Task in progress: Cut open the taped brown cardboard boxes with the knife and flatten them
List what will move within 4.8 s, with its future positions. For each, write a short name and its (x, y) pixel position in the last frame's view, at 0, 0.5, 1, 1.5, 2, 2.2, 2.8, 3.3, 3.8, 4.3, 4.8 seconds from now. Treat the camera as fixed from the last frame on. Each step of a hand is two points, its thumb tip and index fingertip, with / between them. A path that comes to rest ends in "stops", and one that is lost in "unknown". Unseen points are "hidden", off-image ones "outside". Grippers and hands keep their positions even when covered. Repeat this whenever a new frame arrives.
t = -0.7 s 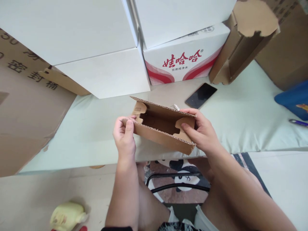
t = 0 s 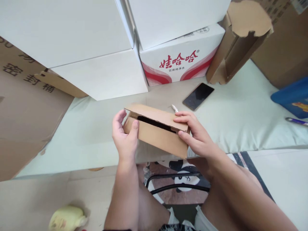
small brown cardboard box: (158, 130) (159, 130) (161, 131) (161, 131) (160, 131) (160, 131) (161, 132) (161, 132) (161, 131) (161, 131) (166, 131)
left hand: (137, 120)/(124, 111) (135, 120)/(137, 115) (135, 121)/(137, 115) (135, 121)/(136, 115) (134, 121)/(137, 115) (135, 121)/(137, 115) (134, 122)/(136, 116) (134, 121)/(137, 116) (134, 121)/(137, 117) (134, 122)/(137, 117) (139, 122)/(142, 118)
right hand: (178, 133)/(173, 122) (188, 124)/(174, 121) (183, 122)/(182, 116) (189, 120)/(189, 115) (185, 122)/(185, 125) (186, 122)/(186, 123) (188, 122)/(187, 121) (188, 121)/(190, 115) stops

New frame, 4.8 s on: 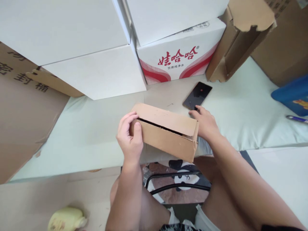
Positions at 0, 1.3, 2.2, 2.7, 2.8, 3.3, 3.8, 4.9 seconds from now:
small brown cardboard box: (165, 132) (165, 132) (165, 133) (165, 133) (166, 133) (167, 129) (171, 134) (170, 134)
white utility knife: (174, 111) (174, 111) (190, 102) (213, 94) (225, 95) hidden (229, 138) (226, 140)
left hand: (137, 122)/(140, 117) (137, 121)/(139, 117) (137, 122)/(140, 118) (137, 121)/(140, 117) (137, 121)/(141, 117) (137, 122)/(141, 118) (135, 124)/(141, 122) (136, 124)/(142, 124)
right hand: (189, 121)/(189, 113) (189, 119)/(189, 108) (191, 109)/(191, 111) (199, 104)/(198, 105) (201, 102)/(202, 104) (199, 122)/(191, 114) (187, 131)/(188, 129) (187, 129)/(187, 130)

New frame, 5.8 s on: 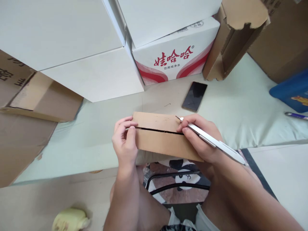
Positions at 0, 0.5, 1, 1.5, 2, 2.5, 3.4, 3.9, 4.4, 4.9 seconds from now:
white utility knife: (212, 141) (212, 140) (213, 140) (213, 140) (214, 141) (214, 141) (213, 140) (213, 138) (213, 133) (214, 132)
right hand: (184, 128)/(182, 131) (184, 128)/(181, 132) (185, 128)/(181, 132) (186, 128)/(182, 131) (186, 128)/(181, 130) (186, 127)/(181, 130) (185, 128)/(182, 130) (185, 127)/(182, 129) (185, 124)/(182, 124) (187, 124)/(182, 124)

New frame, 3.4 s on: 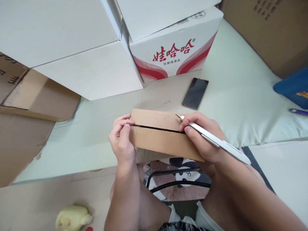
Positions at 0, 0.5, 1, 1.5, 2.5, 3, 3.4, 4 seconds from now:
small brown cardboard box: (165, 133) (165, 133) (165, 131) (166, 131) (165, 141) stops
white utility knife: (215, 139) (215, 137) (215, 132) (216, 131) (217, 129) (215, 127) (214, 128) (220, 129)
left hand: (126, 125)/(134, 125) (129, 124)/(136, 125) (133, 125)/(137, 123) (133, 128)/(136, 126) (125, 131)/(131, 133) (126, 148)/(141, 140) (126, 141)/(143, 141) (122, 138)/(135, 143)
right hand: (185, 127)/(182, 129) (186, 126)/(182, 128) (186, 123)/(182, 122) (187, 122)/(183, 122) (189, 120)/(187, 120) (187, 119)/(186, 119) (186, 120)/(186, 120) (194, 117)/(191, 116)

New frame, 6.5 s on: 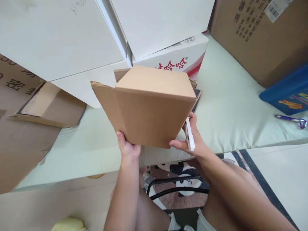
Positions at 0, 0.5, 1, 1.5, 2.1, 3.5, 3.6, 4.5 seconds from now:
small brown cardboard box: (152, 108) (156, 105) (161, 100) (165, 100) (160, 104) (153, 109) (154, 109) (150, 114)
white utility knife: (189, 133) (191, 135) (197, 128) (199, 126) (197, 126) (193, 127) (193, 127) (191, 128)
left hand: (117, 131)/(126, 120) (124, 131)/(137, 122) (134, 124)/(137, 125) (136, 125)/(137, 131) (128, 127)/(125, 130) (128, 128)/(132, 125) (122, 128)/(124, 126) (118, 129)/(127, 125)
right hand: (168, 144)/(181, 113) (170, 143)/(184, 113) (174, 133)/(193, 110) (176, 129)/(194, 110) (175, 131)/(192, 110) (171, 137)/(186, 113) (171, 137)/(186, 113) (171, 139)/(182, 115)

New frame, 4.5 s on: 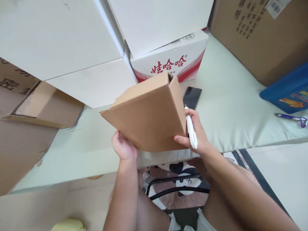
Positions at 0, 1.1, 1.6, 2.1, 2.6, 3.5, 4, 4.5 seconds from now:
small brown cardboard box: (149, 114) (150, 117) (152, 118) (151, 119) (150, 119) (137, 114) (146, 113) (162, 117)
white utility knife: (191, 128) (188, 128) (189, 128) (190, 128) (189, 129) (219, 121) (219, 127) (236, 130)
left hand: (116, 129)/(125, 125) (122, 128)/(128, 123) (127, 127)/(134, 123) (142, 147)/(141, 128) (143, 141)/(138, 124) (135, 146)/(127, 127) (144, 153)/(138, 142) (158, 153)/(138, 125)
right hand: (171, 139)/(182, 115) (170, 137)/(179, 116) (172, 135)/(180, 115) (173, 139)/(178, 116) (171, 139)/(177, 116) (209, 110)/(199, 108) (194, 121)/(200, 119) (213, 122)/(210, 127)

